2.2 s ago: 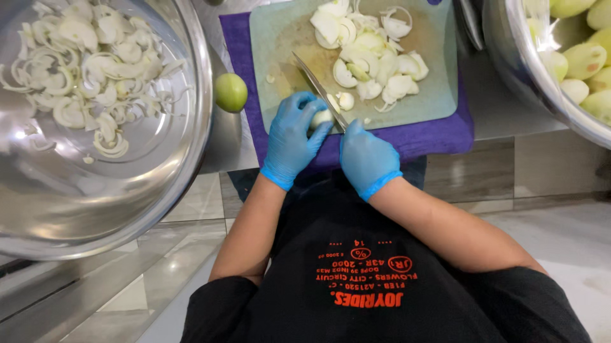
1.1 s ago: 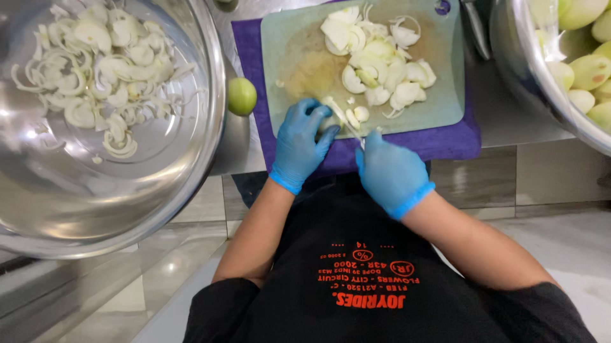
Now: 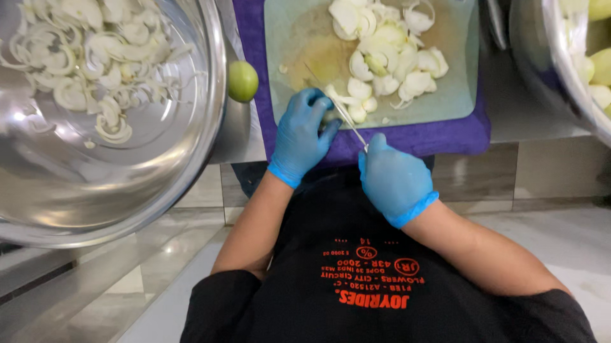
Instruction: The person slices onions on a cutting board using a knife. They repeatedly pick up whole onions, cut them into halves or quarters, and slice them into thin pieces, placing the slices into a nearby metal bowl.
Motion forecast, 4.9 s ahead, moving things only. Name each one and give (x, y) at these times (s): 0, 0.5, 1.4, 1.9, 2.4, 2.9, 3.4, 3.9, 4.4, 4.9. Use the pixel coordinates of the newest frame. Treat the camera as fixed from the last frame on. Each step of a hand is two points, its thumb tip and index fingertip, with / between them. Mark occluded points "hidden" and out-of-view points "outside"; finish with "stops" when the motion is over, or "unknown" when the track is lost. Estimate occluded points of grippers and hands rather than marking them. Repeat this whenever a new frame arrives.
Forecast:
kitchen knife: (349, 124) (350, 128) (340, 104) (348, 120) (362, 76) (376, 95) (345, 119) (346, 122) (345, 117) (341, 106)
right hand: (364, 152)/(379, 153) (361, 155)/(378, 155) (356, 137)/(371, 137) (358, 147)/(375, 144) (375, 106)/(392, 102) (382, 123)/(398, 120) (361, 144)/(374, 143) (363, 151)/(377, 151) (362, 144)/(376, 144) (359, 133)/(373, 130)

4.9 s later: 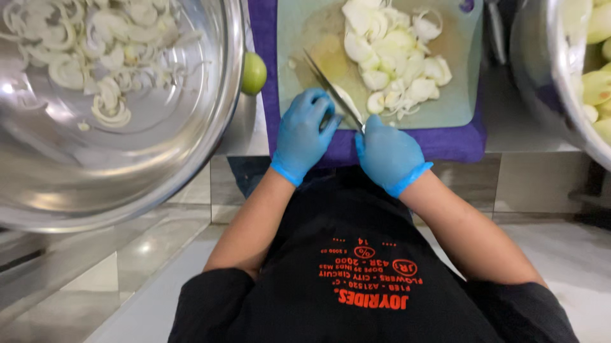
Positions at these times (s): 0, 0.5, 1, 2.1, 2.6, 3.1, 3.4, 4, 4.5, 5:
kitchen knife: (346, 107) (381, 94) (347, 118) (354, 114) (351, 118) (343, 99) (370, 129) (349, 120) (367, 127) (349, 118)
pale peeled onion piece: (330, 110) (334, 104) (331, 110) (334, 106) (329, 100) stops
left hand: (339, 116)/(328, 109) (339, 115)/(327, 106) (337, 118)/(328, 107) (338, 116)/(330, 104) (337, 111)/(328, 97) (338, 109)/(327, 103) (339, 107)/(329, 100) (335, 110)/(327, 99) (339, 107)/(328, 102) (336, 109)/(329, 97)
right hand: (362, 134)/(375, 132) (389, 123)/(401, 120) (361, 145)/(374, 143) (368, 143)/(383, 139) (362, 143)/(375, 144) (360, 132)/(371, 129) (381, 153)/(395, 149) (365, 146)/(374, 146) (375, 150)/(388, 145) (364, 145)/(375, 145)

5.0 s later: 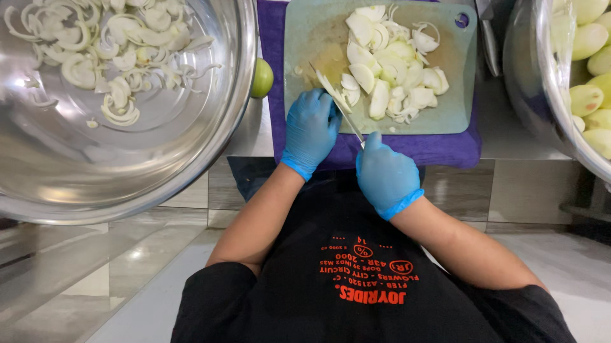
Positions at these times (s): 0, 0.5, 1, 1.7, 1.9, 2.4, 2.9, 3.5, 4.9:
kitchen knife: (350, 124) (349, 122) (345, 105) (375, 119) (354, 124) (394, 115) (388, 118) (375, 125) (357, 113)
greenish peeled onion: (260, 78) (260, 78) (260, 78) (262, 74) (262, 77) (285, 93) (337, 106) (359, 115) (357, 116)
left hand: (338, 114)/(332, 103) (336, 115)/(329, 107) (340, 109)/(328, 113) (290, 94)/(264, 61) (279, 93)/(254, 61) (296, 107)/(276, 71) (342, 123)/(324, 87) (361, 129)/(357, 103) (358, 129)/(356, 108)
right hand: (364, 150)/(375, 150) (367, 151)/(373, 147) (363, 132)/(373, 125) (389, 150)/(401, 149) (373, 134)/(388, 137) (412, 132)/(427, 136) (396, 145)/(408, 136) (383, 154)/(394, 148) (379, 153)/(379, 150)

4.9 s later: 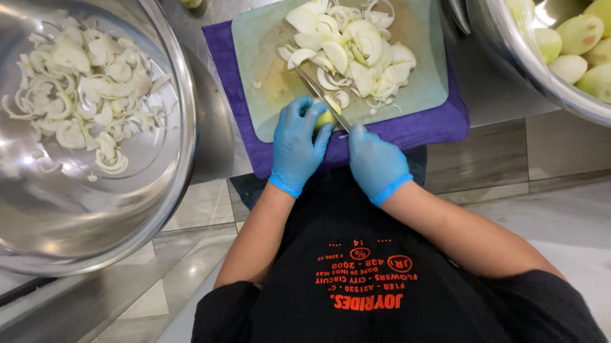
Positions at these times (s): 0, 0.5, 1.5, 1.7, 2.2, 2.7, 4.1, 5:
kitchen knife: (330, 110) (350, 108) (335, 108) (342, 98) (334, 123) (338, 118) (359, 97) (397, 62)
greenish peeled onion: (323, 115) (322, 110) (321, 113) (320, 110) stops
left hand: (330, 126)/(321, 107) (329, 123)/(319, 106) (331, 124)/(316, 111) (330, 122)/(314, 115) (324, 122)/(311, 106) (326, 121)/(311, 106) (311, 113)/(304, 98) (330, 83)/(321, 80)
right hand: (362, 144)/(362, 141) (368, 136)/(374, 128) (361, 141)/(365, 138) (360, 121)/(370, 114) (358, 146)/(366, 147) (355, 139)/(366, 135) (373, 132)/(387, 127) (394, 94)/(410, 97)

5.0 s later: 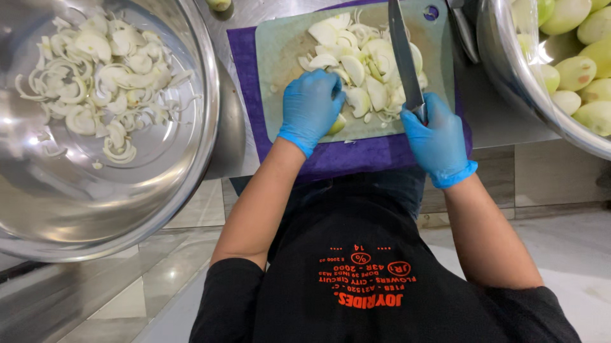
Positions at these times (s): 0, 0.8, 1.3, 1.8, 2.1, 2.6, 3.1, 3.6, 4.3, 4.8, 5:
kitchen knife: (410, 81) (400, 80) (404, 75) (388, 84) (402, 80) (372, 120) (344, 133) (346, 112) (342, 130) (348, 110) (366, 101)
left hand: (343, 95)/(335, 91) (343, 85)/(336, 83) (309, 83)/(312, 85) (279, 120)/(277, 131) (270, 184)/(271, 153) (298, 153)/(287, 155) (329, 131)/(319, 118) (335, 133)/(319, 123) (332, 133)/(322, 117) (341, 120)/(320, 115) (344, 121)/(320, 113)
right hand: (404, 111)/(419, 115) (395, 109)/(404, 99) (397, 101)/(407, 113) (393, 106)/(395, 111) (407, 111)/(421, 51) (378, 138)/(392, 132) (359, 158)/(374, 158) (360, 133)/(370, 138) (358, 153)/(373, 152) (364, 127)/(377, 124) (376, 132)/(391, 128)

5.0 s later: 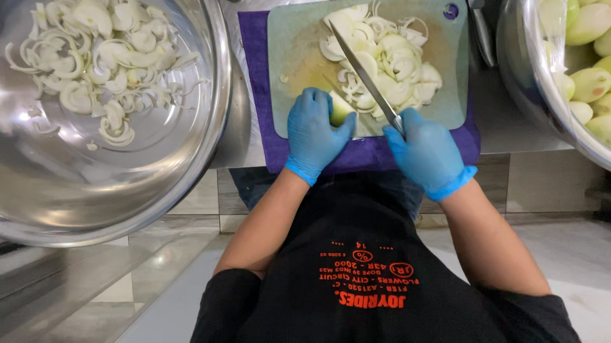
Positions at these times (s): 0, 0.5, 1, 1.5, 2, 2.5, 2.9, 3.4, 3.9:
kitchen knife: (378, 97) (384, 144) (370, 135) (378, 103) (349, 135) (380, 120) (387, 124) (396, 124) (376, 123)
greenish peeled onion: (338, 109) (293, 103) (292, 106) (298, 112) (329, 116) stops
left hand: (354, 117)/(330, 106) (309, 107)/(282, 84) (312, 109)/(276, 86) (317, 115)/(285, 91) (335, 131)/(323, 117) (332, 111)/(313, 100) (291, 67)/(286, 78) (252, 209)/(251, 205) (293, 178)/(278, 184)
right hand: (387, 130)/(402, 127) (403, 160)/(417, 158) (391, 147)/(405, 145) (383, 120)/(398, 120) (361, 158)/(371, 153) (386, 147)/(396, 139) (395, 152)/(404, 143) (406, 148)/(414, 136) (389, 154)/(396, 141)

